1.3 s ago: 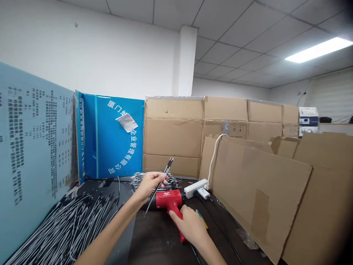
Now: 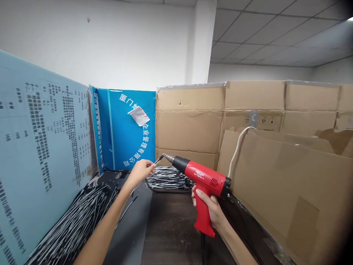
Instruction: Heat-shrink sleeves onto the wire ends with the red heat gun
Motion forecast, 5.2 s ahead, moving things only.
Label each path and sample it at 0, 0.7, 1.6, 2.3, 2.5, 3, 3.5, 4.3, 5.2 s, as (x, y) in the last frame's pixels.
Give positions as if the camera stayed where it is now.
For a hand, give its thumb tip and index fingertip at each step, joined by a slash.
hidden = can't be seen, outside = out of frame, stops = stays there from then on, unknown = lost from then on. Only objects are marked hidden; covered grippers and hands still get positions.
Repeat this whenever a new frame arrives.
red heat gun: (203, 181) (202, 180) (201, 180) (201, 180) (201, 179) (202, 179) (203, 178) (207, 179) (211, 179)
bunch of black and white wires: (148, 171) (148, 174) (149, 177) (150, 176) (151, 177) (152, 177) (154, 176) (155, 183) (155, 183)
left hand: (156, 164)/(156, 170) (159, 166)/(158, 172) (160, 167)/(159, 173) (160, 167)/(158, 174) (160, 166)/(159, 172) (162, 166)/(161, 171) (162, 166)/(162, 170) (159, 172)/(155, 173) (158, 171)/(153, 176)
right hand: (198, 190)/(194, 188) (197, 191)/(193, 189) (197, 191)/(193, 189) (196, 191)/(192, 188) (196, 191)/(193, 189) (196, 190)/(193, 189) (197, 190)/(194, 188) (206, 191)/(198, 189) (204, 190)/(197, 188)

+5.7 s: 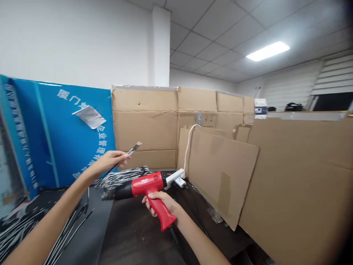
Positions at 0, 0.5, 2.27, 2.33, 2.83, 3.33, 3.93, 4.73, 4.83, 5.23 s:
red heat gun: (148, 187) (142, 202) (144, 203) stops
bunch of black and white wires: (118, 163) (120, 178) hidden hidden hidden hidden hidden hidden hidden hidden
bunch of black and white wires: hidden hidden hidden hidden hidden hidden (28, 230) (150, 184) (152, 183) (151, 194)
left hand: (129, 159)/(130, 160) (134, 171)/(137, 171) (60, 219)/(47, 227) (66, 221)/(53, 228) unknown
right hand: (151, 196)/(145, 201) (146, 209)/(143, 218) (147, 207)/(154, 216) (147, 207)/(154, 215) (147, 206)/(154, 214) (147, 206)/(153, 215) (147, 209)/(156, 215) (152, 169)/(144, 176) (153, 169)/(148, 178) (145, 175)/(145, 181)

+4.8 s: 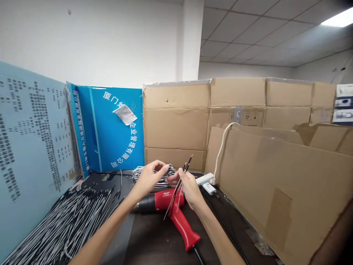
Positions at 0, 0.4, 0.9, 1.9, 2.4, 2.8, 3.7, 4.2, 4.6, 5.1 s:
bunch of black and white wires: (179, 184) (177, 195) (172, 191) (177, 194) (177, 195) (178, 196) (181, 198) stops
left hand: (172, 169)/(171, 171) (178, 170)/(177, 176) (168, 161)/(170, 166) (170, 163)/(172, 166) (172, 163)/(173, 168) (173, 166)/(175, 170) (175, 168)/(175, 173) (176, 169)/(176, 174) (177, 171)/(178, 175) (176, 167)/(175, 171)
right hand: (180, 168)/(173, 177) (171, 174)/(171, 180) (171, 176)/(165, 181) (175, 175)/(171, 179) (175, 176)/(172, 185) (174, 177)/(173, 188) (175, 177)/(173, 184) (177, 175)/(176, 187) stops

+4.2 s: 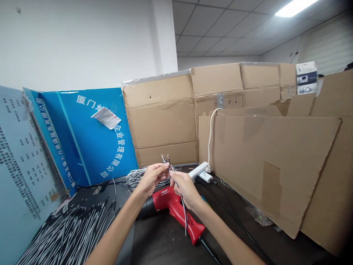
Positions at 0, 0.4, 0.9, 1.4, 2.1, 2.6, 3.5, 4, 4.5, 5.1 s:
left hand: (169, 165)/(170, 170) (171, 166)/(172, 170) (169, 163)/(168, 167) (171, 165)/(172, 166) (161, 159)/(164, 161) (167, 162)/(171, 162) (170, 163)/(169, 161) (168, 163)/(167, 158) (168, 164)/(169, 161) (171, 165)/(170, 162)
right hand: (171, 170)/(173, 183) (172, 170)/(173, 182) (170, 171)/(172, 183) (172, 170)/(173, 180) (170, 172)/(168, 180) (172, 170)/(169, 177) stops

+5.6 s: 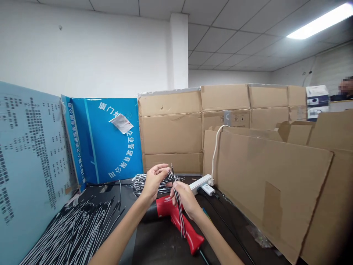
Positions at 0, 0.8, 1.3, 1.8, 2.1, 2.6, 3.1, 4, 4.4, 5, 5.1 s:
left hand: (169, 169)/(167, 165) (167, 168)/(167, 164) (171, 170)/(174, 170) (173, 170)/(173, 168) (175, 173)/(175, 171) (175, 174)/(176, 177) (174, 175)/(176, 178) stops

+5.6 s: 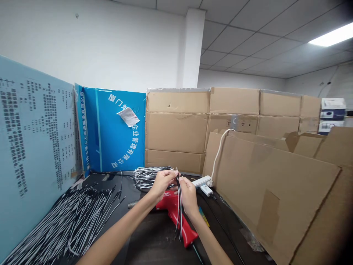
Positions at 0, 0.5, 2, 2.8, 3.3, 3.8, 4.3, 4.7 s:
bunch of black and white wires: (180, 201) (179, 202) (173, 191) (172, 191) (170, 193) stops
left hand: (178, 172)/(180, 176) (179, 172)/(180, 176) (168, 162)/(170, 163) (169, 162)/(172, 165) (169, 162)/(171, 165) (170, 163)/(172, 167) stops
right hand: (179, 177)/(175, 179) (181, 176)/(176, 180) (171, 183)/(166, 186) (168, 180)/(169, 181) (166, 179)/(166, 183) (168, 179)/(171, 178) (167, 182)/(171, 180) (167, 181)/(167, 182)

